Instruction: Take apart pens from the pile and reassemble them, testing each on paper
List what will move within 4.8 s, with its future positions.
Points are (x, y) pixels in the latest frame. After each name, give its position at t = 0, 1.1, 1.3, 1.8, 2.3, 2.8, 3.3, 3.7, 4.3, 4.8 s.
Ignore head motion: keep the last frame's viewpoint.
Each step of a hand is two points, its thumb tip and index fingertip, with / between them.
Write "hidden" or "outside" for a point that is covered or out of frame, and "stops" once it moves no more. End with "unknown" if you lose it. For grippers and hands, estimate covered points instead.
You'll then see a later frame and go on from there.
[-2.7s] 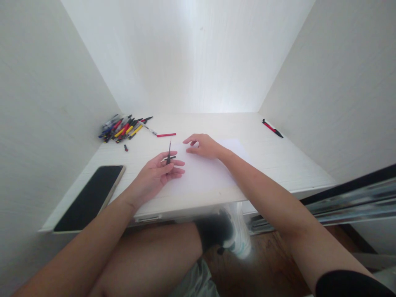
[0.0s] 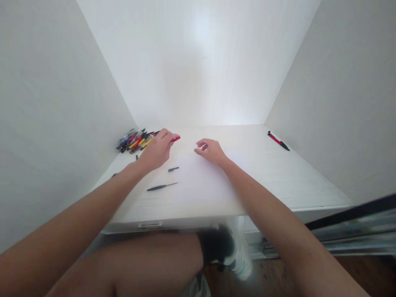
red pen barrel: (174, 139) (147, 159) (151, 160) (157, 162) (151, 160) (152, 161) (170, 160) (179, 160) stops
left hand: (172, 142)/(180, 140) (151, 161)/(152, 159) (153, 162)/(156, 160) (153, 159)/(152, 155) (149, 159)/(149, 158) (151, 159)/(149, 158) (171, 164)/(166, 168) (180, 166)/(174, 168) stops
right hand: (197, 150)/(197, 146) (199, 151)/(200, 148) (199, 152)/(200, 148) (199, 153)/(199, 149) (198, 151)/(199, 146) (198, 150)/(199, 146) (194, 147)/(193, 147) (193, 148)/(191, 148) (190, 150)/(189, 151) (189, 150)/(187, 150)

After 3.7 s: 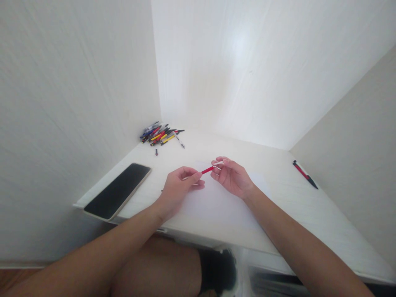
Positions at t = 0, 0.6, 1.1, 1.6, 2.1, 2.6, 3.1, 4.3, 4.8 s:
black pen grip with ink refill: hidden hidden hidden hidden hidden hidden hidden (171, 195) (177, 187)
red pen barrel: (207, 170) (206, 170) (204, 168) (204, 168) (205, 168) (207, 170) (208, 177) (180, 163) (169, 178)
left hand: (205, 176)/(198, 176) (205, 178)/(199, 177) (204, 176)/(197, 175) (203, 177)/(197, 175) (203, 178)/(196, 174) (204, 180)/(199, 177) (211, 177)/(211, 176) (184, 164)/(179, 144) (171, 181)/(169, 159)
right hand: (222, 161)/(219, 159) (220, 162)/(218, 163) (219, 162)/(216, 162) (218, 162)/(215, 162) (218, 162)/(215, 163) (215, 164)/(213, 165) (215, 163)/(210, 171) (179, 198)/(176, 202) (181, 185)/(179, 189)

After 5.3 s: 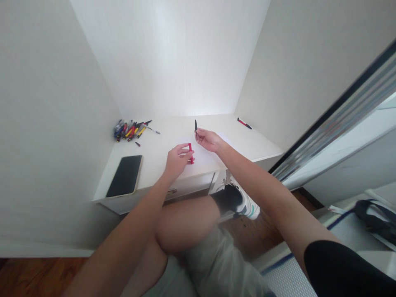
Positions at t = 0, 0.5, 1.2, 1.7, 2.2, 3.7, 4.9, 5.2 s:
black pen grip with ink refill: (196, 127) (199, 113) (197, 114) (194, 115) (192, 118) (195, 119) stops
red pen barrel: (191, 153) (197, 132) stops
left hand: (193, 152)/(190, 145) (199, 131)/(197, 126) (199, 131)/(198, 128) (200, 130)/(198, 127) (197, 129)/(195, 125) (198, 128)/(196, 127) (198, 126)/(198, 131) (200, 125)/(196, 132)
right hand: (196, 132)/(195, 130) (198, 116)/(200, 114) (196, 117)/(199, 116) (194, 119)/(195, 118) (192, 120)/(192, 120) (190, 117)/(197, 124) (196, 110)/(197, 119) (195, 110)/(195, 119)

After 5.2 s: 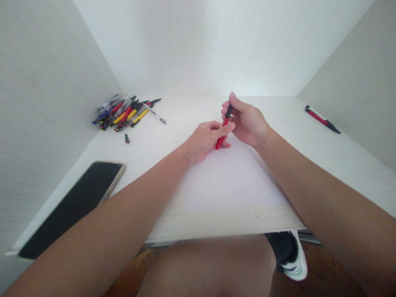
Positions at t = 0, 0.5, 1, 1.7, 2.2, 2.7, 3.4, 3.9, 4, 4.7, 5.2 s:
black pen grip with ink refill: (230, 111) (233, 110) (233, 110) (233, 109) (234, 109) (236, 107) (238, 106) (238, 104) (238, 102) (164, 63) (178, 89)
red pen barrel: (222, 134) (228, 134) (228, 134) (229, 133) (230, 134) (231, 132) (231, 133) (232, 131) (230, 128) (178, 93) (195, 111)
left hand: (237, 121)/(225, 133) (237, 125)/(231, 135) (234, 122)/(235, 135) (239, 122)/(231, 136) (236, 123)/(235, 136) (236, 120)/(237, 135) (235, 121)/(237, 135) (238, 126)/(234, 135) (235, 122)/(232, 130) (178, 76)/(183, 93) (195, 100)/(196, 109)
right hand: (233, 85)/(228, 106) (234, 83)/(230, 104) (235, 82)/(230, 104) (233, 80)/(230, 103) (237, 79)/(232, 102) (236, 78)/(232, 100) (237, 81)/(233, 97) (235, 78)/(229, 98) (244, 69)/(228, 93) (180, 162)/(177, 169) (198, 145)/(193, 154)

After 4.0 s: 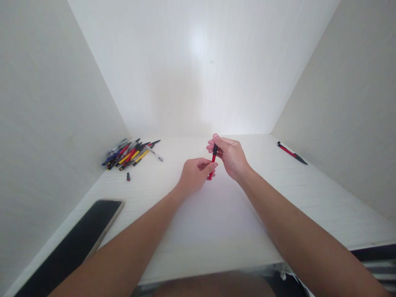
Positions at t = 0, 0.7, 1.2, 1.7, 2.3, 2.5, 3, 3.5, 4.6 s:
black pen grip with ink refill: (215, 149) (163, 126) (173, 139) (182, 140) (184, 140) (183, 140) (174, 145) (174, 146) (178, 150)
red pen barrel: (212, 167) (173, 143) (186, 153) (191, 156) (192, 157) (192, 157) (188, 154) (188, 155) (189, 159)
black pen clicker cap with clip: hidden hidden hidden (206, 159) (198, 158) (199, 162) (200, 156) (198, 159) (195, 163)
left hand: (216, 162)/(215, 168) (172, 133)/(176, 142) (185, 146)/(187, 151) (191, 150)/(193, 154) (193, 152)/(194, 155) (194, 153)/(193, 155) (192, 150)/(187, 152) (193, 153)/(187, 153) (194, 157)/(190, 159)
right hand: (215, 131)/(209, 142) (173, 198)/(170, 204) (188, 182)/(184, 190) (205, 155)/(204, 153) (202, 162)/(202, 156) (200, 167)/(199, 161) (200, 162)/(202, 157) (200, 166)/(200, 161) (196, 167)/(191, 161)

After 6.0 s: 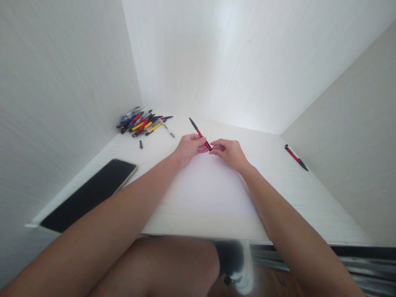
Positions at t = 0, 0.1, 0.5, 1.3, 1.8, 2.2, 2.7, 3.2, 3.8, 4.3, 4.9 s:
black pen grip with ink refill: (194, 124) (196, 124) (196, 124) (199, 126) (205, 128) (211, 132) (218, 136) (224, 141) (220, 143) (219, 148) (220, 149)
red pen barrel: (204, 139) (204, 141) (204, 140) (204, 141) (210, 144) (220, 142) (232, 142) (245, 141) (240, 141) (236, 144) (235, 145)
black pen clicker cap with clip: (210, 148) (209, 149) (209, 149) (208, 149) (212, 153) (216, 146) (233, 143) (254, 139) (248, 141) stops
left hand: (210, 140)/(205, 140) (211, 140)/(206, 142) (210, 139)/(207, 140) (210, 143)/(209, 145) (216, 142)/(214, 145) (218, 135)/(214, 145) (222, 137)/(218, 145) (213, 155)/(207, 158) (217, 165)/(206, 150) stops
right hand: (211, 151)/(209, 146) (210, 152)/(208, 146) (210, 153)/(207, 146) (210, 153)/(204, 144) (218, 149)/(214, 131) (223, 141)/(219, 141) (218, 142)/(214, 145) (226, 134)/(220, 139) (223, 134)/(218, 142) (216, 147)/(217, 150) (219, 149)/(219, 152)

